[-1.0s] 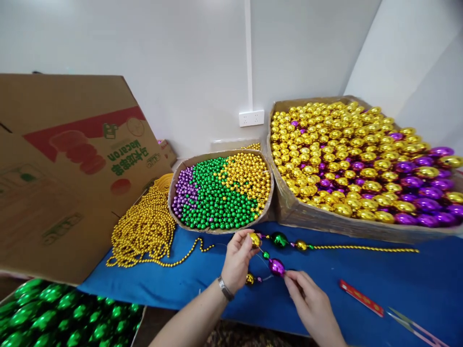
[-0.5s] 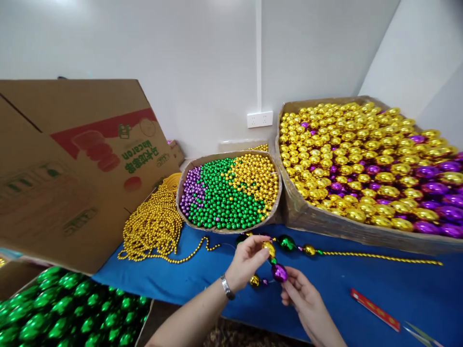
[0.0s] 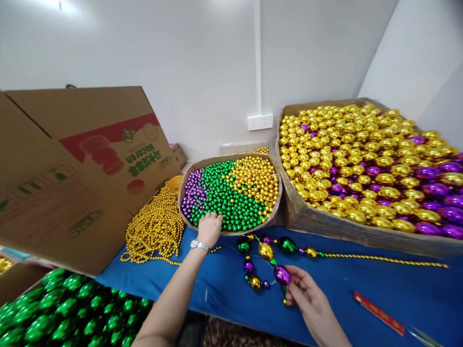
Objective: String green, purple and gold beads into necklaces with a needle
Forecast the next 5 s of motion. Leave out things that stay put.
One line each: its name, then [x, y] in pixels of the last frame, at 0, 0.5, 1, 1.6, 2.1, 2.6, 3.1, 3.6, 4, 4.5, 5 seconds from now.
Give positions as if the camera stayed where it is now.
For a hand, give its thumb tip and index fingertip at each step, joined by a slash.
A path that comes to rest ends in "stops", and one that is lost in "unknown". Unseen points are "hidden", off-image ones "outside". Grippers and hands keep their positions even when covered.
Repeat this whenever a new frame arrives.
multicolored bead necklace strand: [281, 256] [281, 257] [285, 257] [280, 250] [274, 245] [272, 245] [269, 244] [259, 243] stops
long threaded needle: [273, 260] [270, 261] [274, 262] [320, 283] [340, 270] [403, 267] outside [362, 245] [306, 251] [262, 269] [265, 271]
large gold oval bead: [265, 251] [262, 251] [267, 252] [316, 277] [317, 292] [318, 304] [251, 268] stops
small purple bead: hidden [249, 231] [254, 236] hidden hidden [326, 300] [263, 271] stops
large green oval bead: hidden hidden hidden hidden hidden hidden hidden hidden hidden [236, 235] [248, 237]
left hand: [219, 220]/[222, 220] [246, 228]/[250, 226] [252, 232]/[253, 230] [313, 265]/[314, 265] [345, 259]/[350, 256] [322, 318]/[317, 296] [223, 262]/[228, 244] unknown
right hand: [291, 279]/[287, 267] [292, 280]/[287, 269] [296, 282]/[290, 269] [327, 292]/[322, 279] [337, 284]/[324, 274] unknown

